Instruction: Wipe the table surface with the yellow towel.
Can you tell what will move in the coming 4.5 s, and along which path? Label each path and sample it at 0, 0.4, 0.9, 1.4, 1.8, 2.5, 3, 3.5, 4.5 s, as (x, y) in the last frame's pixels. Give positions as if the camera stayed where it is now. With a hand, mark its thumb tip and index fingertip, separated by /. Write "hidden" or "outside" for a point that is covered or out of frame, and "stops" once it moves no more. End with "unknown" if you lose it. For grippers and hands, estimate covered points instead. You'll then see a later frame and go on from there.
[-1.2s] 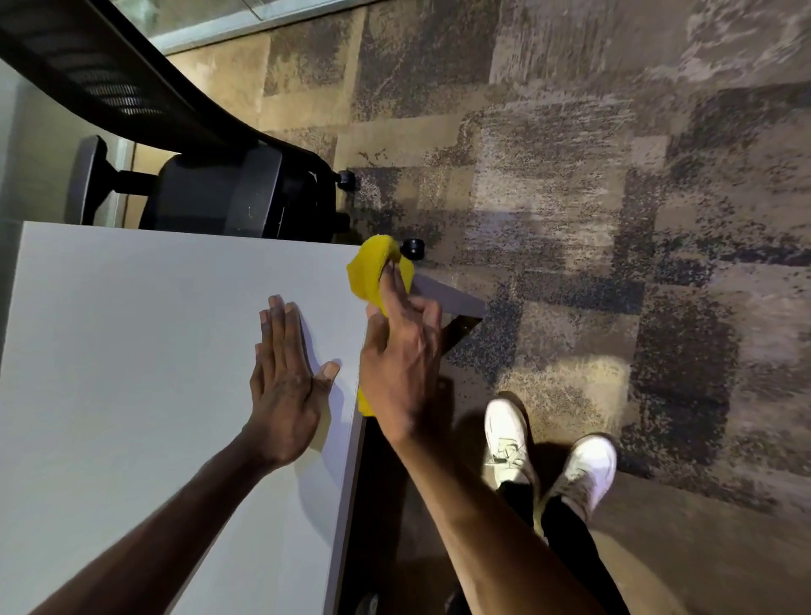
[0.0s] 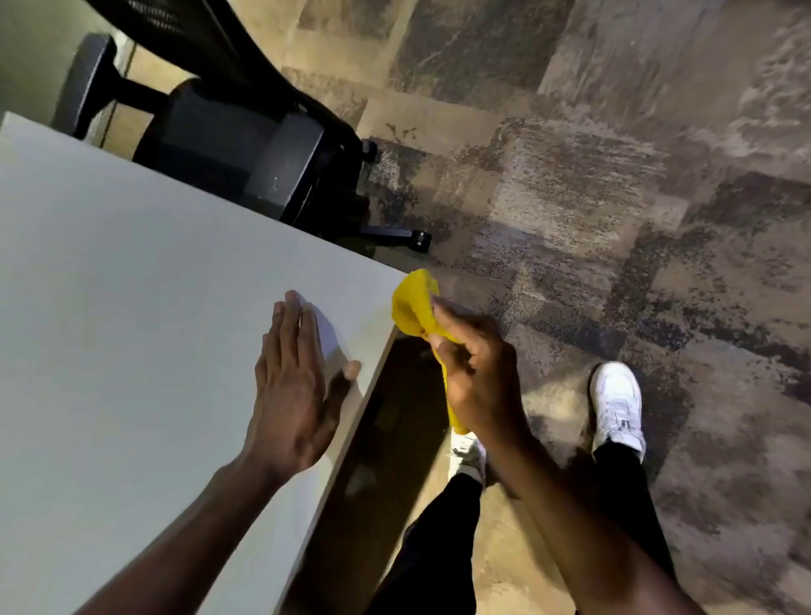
yellow towel: (419, 309) (411, 252) (393, 272) (396, 277) (367, 263) (350, 258) (307, 239) (385, 268) (363, 413)
left hand: (350, 366)/(307, 305) (389, 294)/(300, 282) (397, 291)/(305, 281) (396, 277)/(304, 274) (399, 276)/(302, 273) (397, 278)/(304, 277) (396, 282)/(303, 279) (380, 287)/(296, 285) (296, 414)/(263, 363)
right hand: (444, 339)/(439, 297) (460, 272)/(420, 230) (446, 278)/(402, 250) (432, 268)/(390, 252) (410, 257)/(366, 243) (377, 248)/(341, 238) (326, 230)/(293, 225) (401, 262)/(357, 251) (359, 395)/(377, 365)

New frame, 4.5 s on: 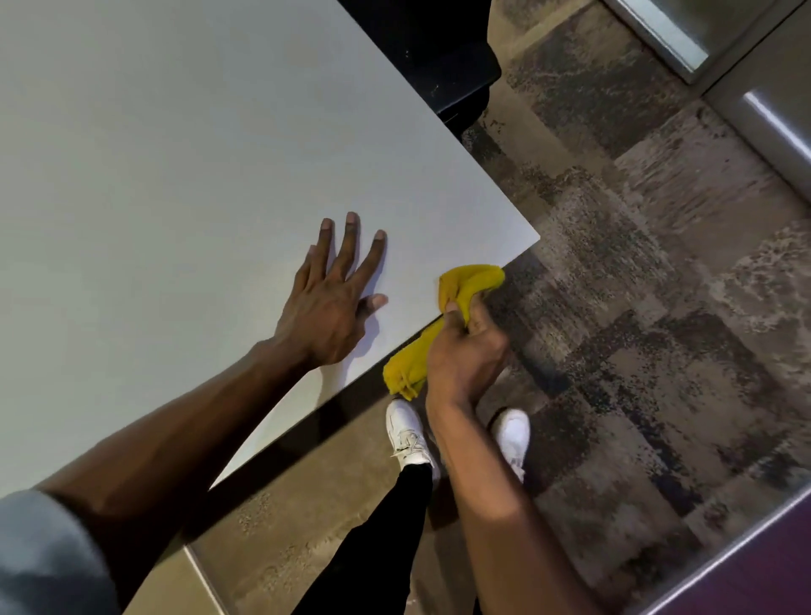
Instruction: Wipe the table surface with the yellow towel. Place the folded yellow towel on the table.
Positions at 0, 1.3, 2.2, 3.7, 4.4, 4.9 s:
yellow towel: (441, 320) outside outside outside outside outside
left hand: (384, 290)/(374, 233) (270, 580)/(241, 599) unknown
right hand: (452, 303)/(472, 289) outside/(431, 543) outside outside outside outside

